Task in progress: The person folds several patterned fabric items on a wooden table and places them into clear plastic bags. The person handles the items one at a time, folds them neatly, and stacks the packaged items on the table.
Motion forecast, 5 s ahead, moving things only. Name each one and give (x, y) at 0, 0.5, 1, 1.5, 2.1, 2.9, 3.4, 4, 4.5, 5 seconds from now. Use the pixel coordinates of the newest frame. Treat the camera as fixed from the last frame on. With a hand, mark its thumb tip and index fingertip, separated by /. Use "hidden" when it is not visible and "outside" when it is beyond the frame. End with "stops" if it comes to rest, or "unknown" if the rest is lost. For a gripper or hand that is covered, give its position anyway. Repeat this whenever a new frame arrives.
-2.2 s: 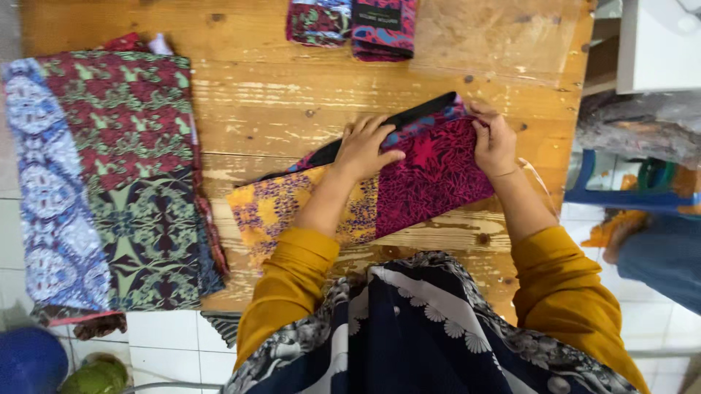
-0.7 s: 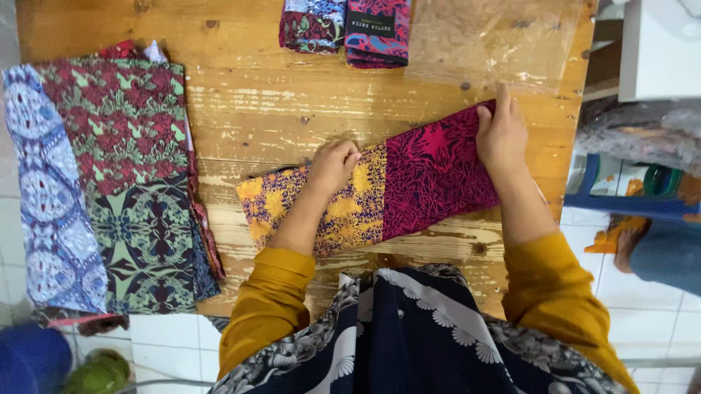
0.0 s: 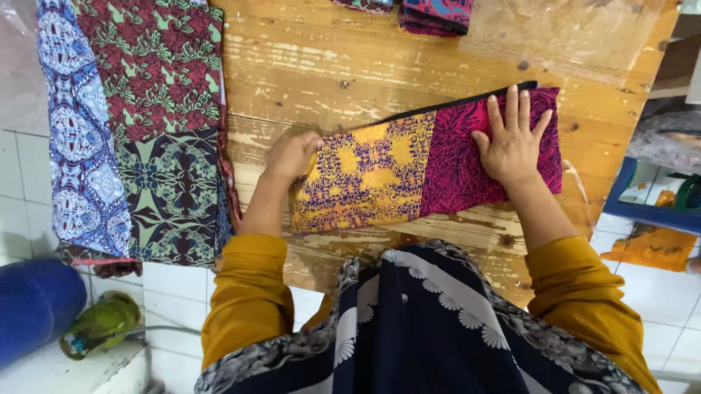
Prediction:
magenta and yellow patterned fabric: (427, 164) (433, 174) (318, 160) (272, 151) (298, 192) (302, 186) (300, 179) (310, 165) (297, 173) (299, 139)
left hand: (321, 145)/(316, 147) (322, 175)/(326, 178) (272, 240)/(269, 238) (287, 256)/(273, 250) (299, 265)/(288, 264) (298, 266)/(304, 265) (295, 248)/(293, 246) (293, 234)/(293, 229) (297, 258)/(279, 236) (296, 208)/(289, 199)
right hand: (472, 136)/(491, 100) (482, 133)/(491, 101) (312, 138)/(308, 104) (279, 200)/(268, 169) (362, 288)/(348, 261) (375, 289)/(358, 272) (368, 272)/(364, 241) (365, 213)/(370, 202) (355, 244)/(343, 222) (351, 203)/(358, 183)

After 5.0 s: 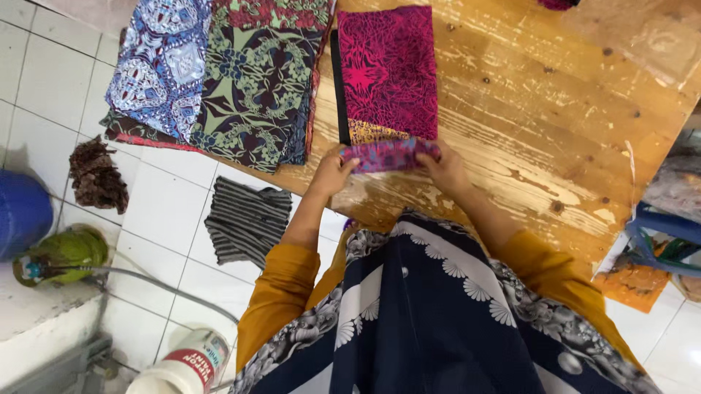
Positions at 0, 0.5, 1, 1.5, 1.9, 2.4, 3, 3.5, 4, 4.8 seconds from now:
magenta and yellow patterned fabric: (388, 93) (387, 106) (385, 115) (387, 134) (386, 137) (388, 133) (386, 141) (393, 146) (390, 143) (390, 170)
left hand: (357, 161)/(349, 154) (365, 168)/(344, 151) (356, 168)/(382, 107) (356, 171)/(377, 117) (357, 165)/(348, 123) (359, 150)/(366, 130) (363, 154)/(363, 136) (365, 159)/(369, 138) (361, 154)/(365, 134) (359, 179)/(357, 171)
right hand: (418, 162)/(426, 148) (411, 164)/(411, 138) (401, 68)/(389, 38) (397, 90)/(390, 87) (403, 138)/(378, 121) (404, 126)/(387, 115) (387, 125)/(379, 120) (505, 125)/(492, 124) (437, 131)/(443, 89) (427, 196)/(413, 171)

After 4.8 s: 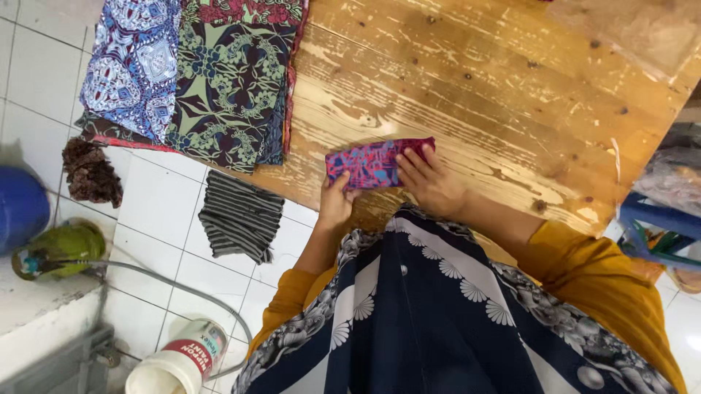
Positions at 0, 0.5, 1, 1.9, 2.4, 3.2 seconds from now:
magenta and yellow patterned fabric: (379, 163) (384, 150) (387, 172) (394, 171) (401, 171) (388, 187)
left hand: (348, 172)/(346, 162) (347, 174)/(317, 152) (355, 188)/(347, 172) (375, 184)/(363, 158) (384, 191)/(374, 178) (377, 185)/(372, 181)
right hand: (415, 191)/(401, 165) (410, 188)/(405, 168) (424, 160)/(421, 145) (417, 144)/(426, 114) (423, 146)/(434, 137) (409, 159)/(405, 140)

